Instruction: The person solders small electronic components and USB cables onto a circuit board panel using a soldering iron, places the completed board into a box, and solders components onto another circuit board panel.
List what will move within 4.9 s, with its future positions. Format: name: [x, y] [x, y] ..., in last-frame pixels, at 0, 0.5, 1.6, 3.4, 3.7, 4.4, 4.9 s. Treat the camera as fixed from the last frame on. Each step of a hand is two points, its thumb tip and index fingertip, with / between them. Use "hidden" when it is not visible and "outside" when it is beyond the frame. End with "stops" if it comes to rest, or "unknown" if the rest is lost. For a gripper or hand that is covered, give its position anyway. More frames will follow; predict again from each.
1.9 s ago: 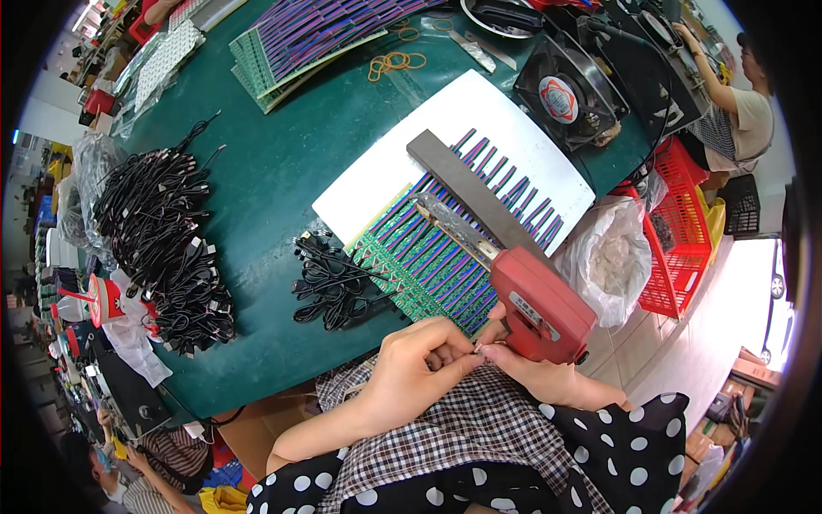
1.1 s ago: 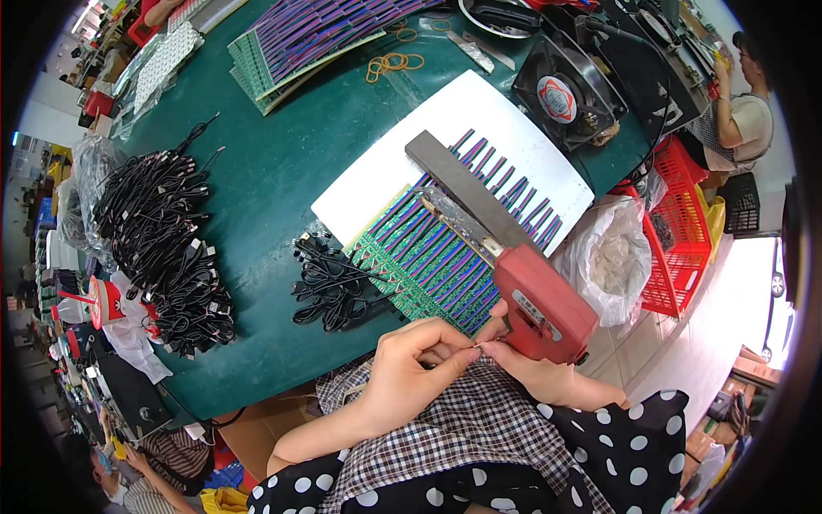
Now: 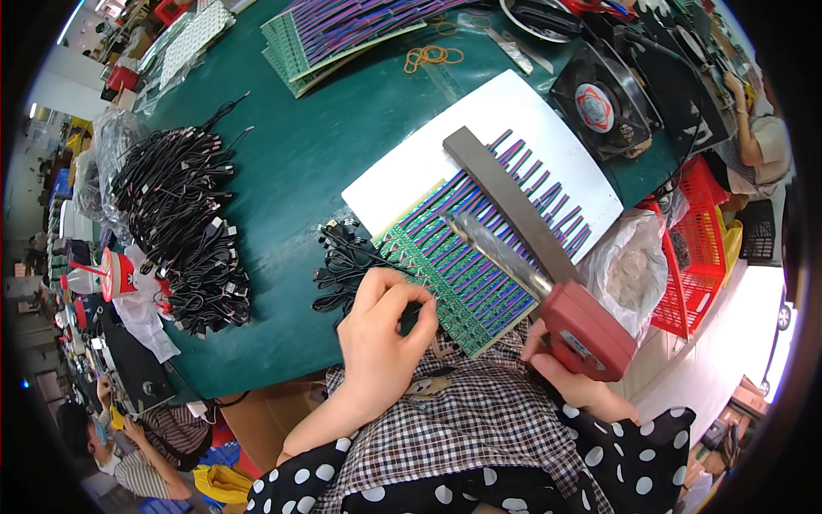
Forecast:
red soldering gun: [574, 319] [568, 350] [575, 344] [608, 320] [606, 317] [597, 331] [593, 340]
coiled black USB cable: [410, 319] [420, 310] [420, 309] hidden [373, 329] [373, 329] hidden
coiled black USB cable: hidden hidden hidden hidden hidden [266, 292] [396, 330]
left hand: [426, 306]/[422, 304] [428, 299]/[421, 293] [426, 298]/[422, 292] [447, 299]/[439, 296] [257, 299]/[249, 283] [281, 290]/[274, 281] [426, 319]/[424, 309]
right hand: [522, 365]/[539, 293] [541, 391]/[540, 348] [549, 387]/[548, 335] [586, 367]/[589, 322] [586, 360]/[588, 319] [571, 375]/[571, 326] [568, 389]/[565, 341]

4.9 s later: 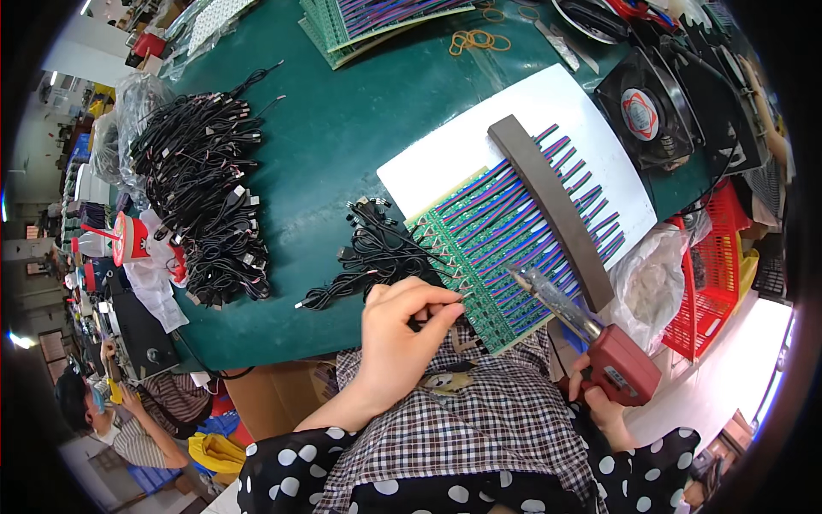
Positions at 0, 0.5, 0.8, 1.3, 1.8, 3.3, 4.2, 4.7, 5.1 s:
red soldering gun: [613, 352] [594, 369] [590, 369] [588, 370] [597, 365] [614, 360] [621, 348] [613, 363] [591, 373]
coiled black USB cable: [419, 320] [445, 315] [452, 316] [454, 315] [444, 316] hidden [408, 318] hidden hidden
coiled black USB cable: hidden hidden hidden hidden hidden hidden [255, 288] [450, 316] [448, 309]
left hand: [451, 311]/[451, 302] [460, 300]/[455, 303] [457, 299]/[457, 302] [457, 301]/[456, 301] [459, 301]/[456, 302] [465, 300]/[464, 299] [268, 283]/[263, 274] [450, 333]/[471, 310] [450, 326]/[470, 304]
right hand: [582, 399]/[584, 350] [562, 409]/[566, 368] [561, 408]/[569, 360] [555, 408]/[565, 364] [569, 406]/[568, 370] [579, 407]/[576, 371] [594, 390]/[593, 347] [587, 403]/[588, 352] [567, 409]/[570, 358]

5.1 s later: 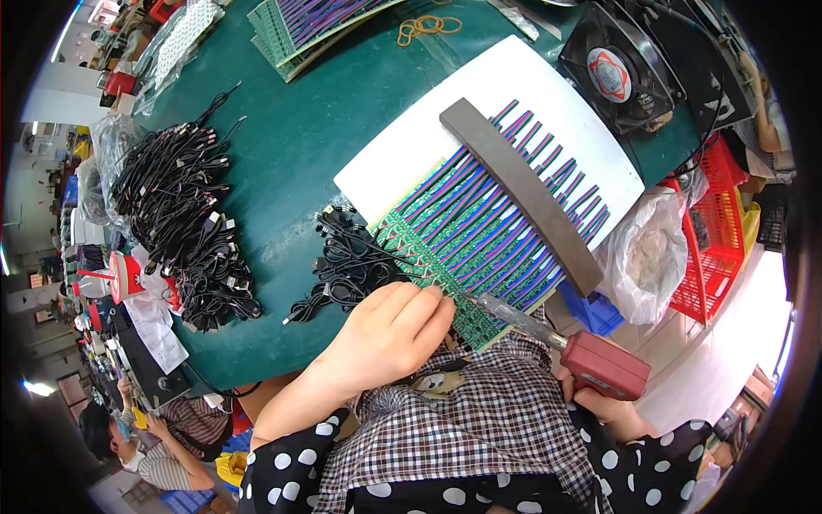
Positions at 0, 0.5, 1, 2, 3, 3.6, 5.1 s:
red soldering gun: [590, 357] [585, 360] [581, 361] [596, 358] [631, 330] [625, 326] [591, 362]
coiled black USB cable: [434, 306] [431, 299] [431, 299] [440, 313] hidden [412, 324] hidden
coiled black USB cable: hidden hidden hidden hidden hidden [215, 273] [447, 328]
left hand: [429, 326]/[446, 301] [429, 311]/[438, 301] [423, 313]/[443, 298] [445, 316]/[445, 306] [455, 314]/[450, 308] [227, 262]/[219, 257] [455, 314]/[444, 318]
right hand: [567, 398]/[567, 343] [561, 397]/[567, 342] [555, 401]/[564, 342] [572, 400]/[570, 345] [614, 376]/[607, 331] [609, 374]/[602, 327] [566, 405]/[575, 344]

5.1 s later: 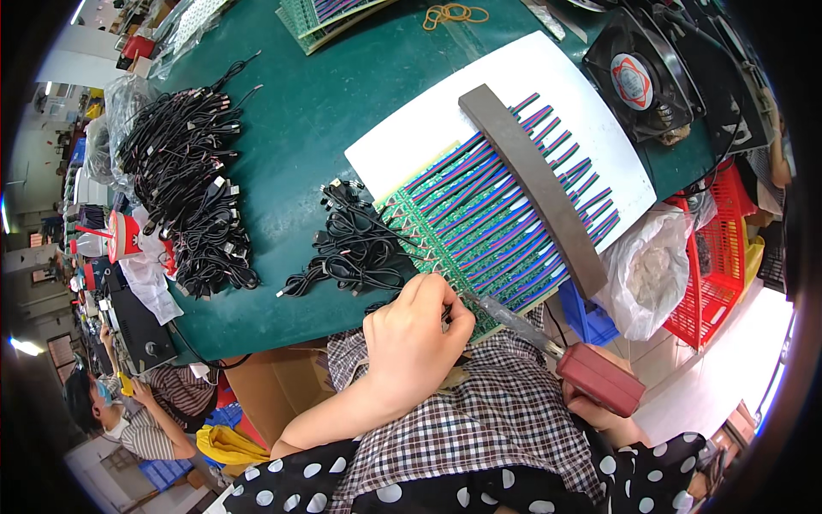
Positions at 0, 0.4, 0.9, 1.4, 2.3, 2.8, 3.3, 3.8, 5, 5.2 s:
red soldering gun: [586, 370] [596, 366] [608, 360] [607, 361] [598, 364] [588, 370] [607, 362] [587, 369] [751, 245] [743, 241]
coiled black USB cable: [446, 316] [445, 314] [451, 321] [443, 299] [454, 312] [458, 315] [459, 312] [458, 313] hidden hidden
left hand: [455, 303]/[444, 306] [450, 306]/[441, 306] [449, 303]/[448, 291] [456, 302]/[452, 295] [452, 302]/[450, 291] [454, 302]/[452, 292] [452, 302]/[452, 294] [451, 302]/[452, 293] [459, 322]/[458, 307] [417, 311]/[419, 290]
right hand: [555, 411]/[571, 350] [564, 404]/[573, 351] [579, 403]/[574, 359] [584, 406]/[580, 348] [576, 407]/[572, 351] [562, 407]/[569, 355] [583, 403]/[576, 355] [561, 408]/[572, 350] [728, 251]/[739, 235] [735, 257]/[750, 239]

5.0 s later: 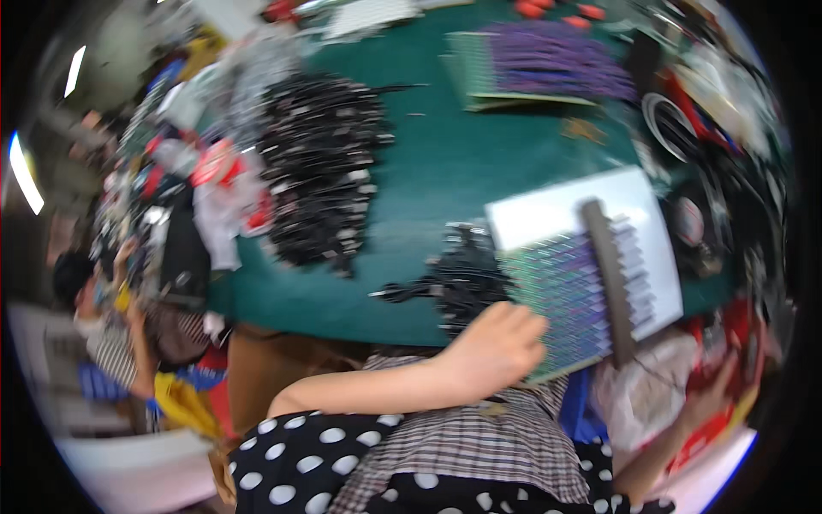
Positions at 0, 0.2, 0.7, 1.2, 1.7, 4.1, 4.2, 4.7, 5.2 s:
red soldering gun: [742, 353] [736, 350] [740, 387] [705, 437] [588, 361] [603, 444] [606, 442] [599, 442] [595, 442]
coiled black USB cable: hidden hidden [310, 247] [418, 326] [497, 386] [509, 359] [507, 357] [514, 360] [514, 362]
left hand: [519, 365]/[523, 351] [494, 345]/[507, 327] [317, 257]/[315, 249] [442, 321]/[447, 316] [521, 391]/[521, 387] [521, 354]/[518, 351] stops
right hand: [723, 358]/[734, 346] [728, 362]/[743, 348] [722, 394]/[736, 381] [671, 449]/[699, 409] [536, 396]/[574, 345] [565, 465]/[574, 450] [570, 467]/[577, 443] [578, 467]/[578, 434] [568, 467]/[579, 430]

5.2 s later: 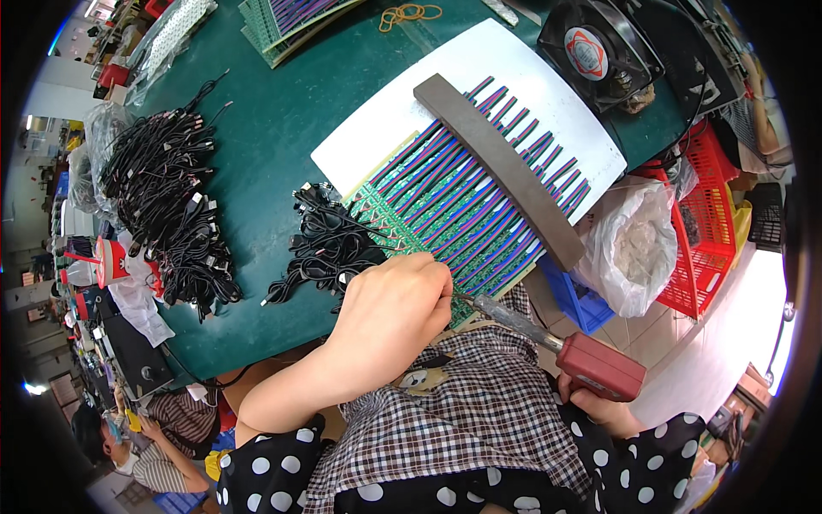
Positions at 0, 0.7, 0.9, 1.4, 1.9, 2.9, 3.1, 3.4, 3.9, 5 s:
red soldering gun: [586, 359] [614, 347] [632, 332] [591, 356] [597, 349] [623, 309] [626, 311] [636, 317] [539, 314] [600, 332]
coiled black USB cable: [444, 303] hidden hidden hidden hidden [387, 295] [387, 295] [387, 295] [387, 295] hidden
coiled black USB cable: hidden hidden hidden hidden hidden [187, 285] [181, 287] [283, 333] [454, 348] [422, 322]
left hand: [439, 299]/[432, 298] [441, 300]/[436, 296] [460, 296]/[452, 292] [443, 301]/[439, 294] [443, 301]/[440, 293] [188, 264]/[189, 272] [178, 267]/[178, 266] [303, 300]/[303, 301] [485, 354]/[478, 352] [439, 311]/[431, 305]
right hand: [563, 399]/[562, 349] [589, 390]/[580, 352] [615, 375]/[609, 333] [562, 394]/[563, 361] [574, 393]/[569, 347] [612, 353]/[608, 313] [615, 353]/[613, 310] [574, 366]/[590, 328] [499, 344]/[546, 279] [559, 372]/[561, 343]

